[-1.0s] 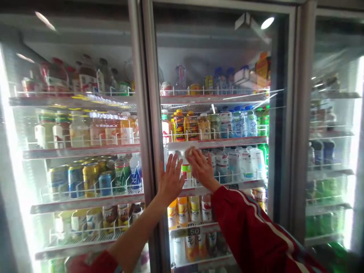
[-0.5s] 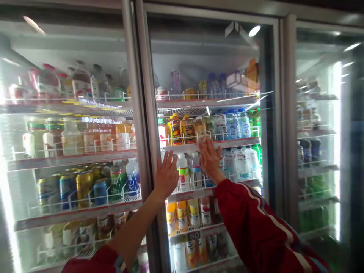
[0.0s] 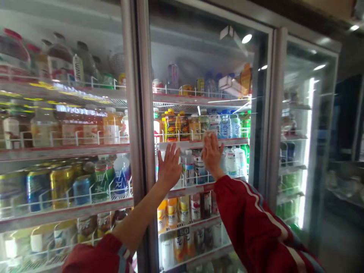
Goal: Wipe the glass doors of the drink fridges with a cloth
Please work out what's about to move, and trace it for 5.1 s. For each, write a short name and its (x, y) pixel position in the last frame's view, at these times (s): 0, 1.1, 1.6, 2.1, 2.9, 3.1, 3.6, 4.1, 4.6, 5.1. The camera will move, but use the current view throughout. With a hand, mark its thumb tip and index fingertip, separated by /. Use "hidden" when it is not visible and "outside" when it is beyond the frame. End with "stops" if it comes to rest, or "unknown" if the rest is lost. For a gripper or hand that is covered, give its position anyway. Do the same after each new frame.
small crumpled whitish cloth: (209, 138) (246, 138) (237, 143) (229, 149) (217, 152) (210, 153) (207, 158) (193, 168) (203, 169) (211, 168)
left hand: (178, 163)/(179, 149) (205, 159)/(205, 146) (198, 169)/(194, 157) (194, 173)/(190, 160) (190, 170)/(189, 157) (187, 171)/(185, 158) (175, 180)/(173, 166) (175, 182)/(172, 167) (192, 184)/(193, 171) (201, 183)/(201, 171)
right hand: (204, 148)/(204, 138) (240, 146)/(242, 136) unknown

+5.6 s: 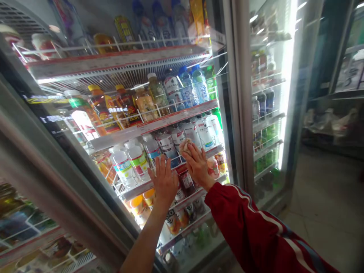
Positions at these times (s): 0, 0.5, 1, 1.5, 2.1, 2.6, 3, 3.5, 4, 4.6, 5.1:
small crumpled whitish cloth: (186, 148) (213, 138) (220, 138) (204, 148) (178, 164) (142, 182) (129, 188) (174, 179) (159, 179) (137, 181) (157, 169)
left hand: (173, 171)/(169, 158) (178, 171)/(175, 158) (182, 171)/(179, 158) (166, 182)/(162, 170) (142, 203)/(135, 190) (149, 200)/(149, 186) (132, 197)/(132, 187) (171, 192)/(177, 181) (162, 189)/(162, 178) (146, 189)/(137, 178) (164, 180)/(160, 168)
right hand: (189, 159)/(182, 152) (210, 148)/(208, 138) (214, 149)/(213, 139) (200, 161)/(196, 151) (175, 179)/(170, 169) (146, 202)/(144, 182) (174, 192)/(172, 177) (190, 182)/(184, 171) (198, 179)/(193, 169) (202, 179)/(196, 170) (200, 179)/(192, 171)

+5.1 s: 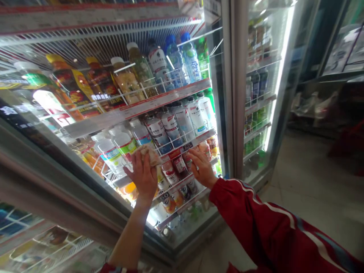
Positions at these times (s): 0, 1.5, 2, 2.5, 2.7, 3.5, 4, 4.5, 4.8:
small crumpled whitish cloth: (146, 155) (197, 148) (146, 183) (138, 192) (159, 177) (179, 161) (198, 149) (207, 146) (215, 146)
left hand: (155, 166)/(149, 155) (155, 187)/(148, 177) (141, 200)/(129, 190) (134, 211)/(122, 200) (134, 214)/(123, 203) (156, 195)/(149, 183) (167, 185)/(161, 174) (175, 177)/(170, 165) (180, 173)/(177, 161)
right hand: (191, 163)/(184, 156) (191, 159)/(190, 149) (152, 194)/(144, 188) (141, 206)/(132, 200) (159, 190)/(152, 181) (176, 175)/(172, 166) (193, 160)/(192, 150) (202, 155)/(200, 145) (207, 157)/(212, 145)

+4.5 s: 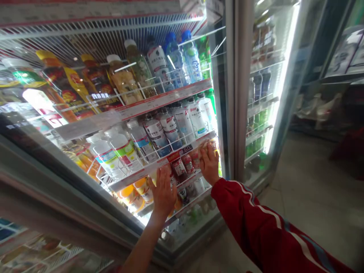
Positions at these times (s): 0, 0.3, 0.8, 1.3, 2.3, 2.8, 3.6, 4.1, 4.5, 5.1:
small crumpled whitish cloth: (207, 149) (215, 149) (220, 150) (221, 134) (166, 150) (160, 145) (121, 158) (123, 135) (78, 165) (51, 164)
left hand: (173, 182)/(168, 170) (179, 177)/(175, 165) (185, 175)/(182, 162) (176, 171)/(173, 158) (142, 178)/(131, 166) (127, 183)/(109, 173) (111, 188)/(84, 179) (107, 190)/(75, 184) (103, 191)/(70, 184) (81, 195)/(33, 192)
right hand: (202, 158)/(200, 148) (208, 160)/(212, 148) (213, 161)/(217, 150) (216, 146)/(218, 134) (168, 166)/(161, 154) (159, 163)/(153, 149) (125, 175)/(113, 167) (126, 156)/(113, 144) (91, 178)/(74, 174) (70, 184)/(49, 180)

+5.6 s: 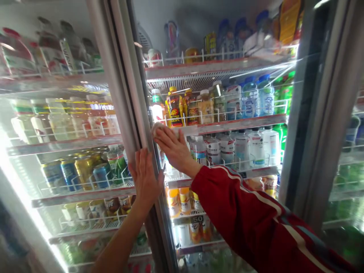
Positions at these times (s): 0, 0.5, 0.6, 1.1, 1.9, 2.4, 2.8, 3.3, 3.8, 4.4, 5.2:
small crumpled whitish cloth: (159, 131) (162, 140) (160, 123) (162, 141) (198, 116) (215, 116) (244, 110) (255, 112) (263, 114) (295, 109) (311, 110)
left hand: (162, 169)/(150, 152) (161, 172)/(151, 155) (161, 168)/(151, 150) (164, 162)/(155, 144) (185, 143)/(182, 126) (199, 142)/(196, 126) (205, 141)/(201, 124) (217, 140)/(215, 122) (240, 143)/(241, 128) (251, 139)/(255, 123) (276, 148)/(280, 133)
right hand: (164, 149)/(154, 141) (167, 154)/(157, 147) (164, 138)/(154, 130) (169, 153)/(158, 146) (198, 135)/(191, 124) (214, 134)/(207, 123) (238, 126)/(234, 114) (249, 128)/(244, 117) (260, 129)/(255, 119) (285, 124)/(288, 110) (298, 127)/(307, 111)

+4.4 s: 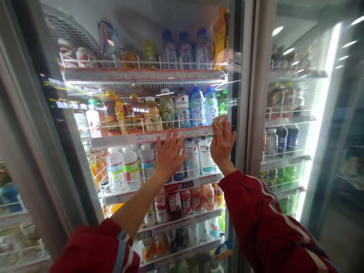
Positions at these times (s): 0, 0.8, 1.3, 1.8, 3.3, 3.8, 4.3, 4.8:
small crumpled whitish cloth: (220, 124) (232, 125) (231, 152) (201, 153) (172, 153) (156, 154) (139, 158) (122, 167)
left hand: (184, 151)/(184, 136) (206, 160)/(208, 146) (202, 171)/(205, 158) (176, 174)/(176, 158) (126, 182)/(117, 167) (115, 185)/(104, 170) (108, 190)/(100, 174) (106, 190)/(98, 174)
right hand: (214, 137)/(214, 123) (226, 140)/(228, 126) (226, 164)/(228, 153) (201, 166)/(198, 156) (168, 169)/(162, 156) (154, 172)/(146, 160) (139, 176)/(129, 165) (128, 181)/(117, 173)

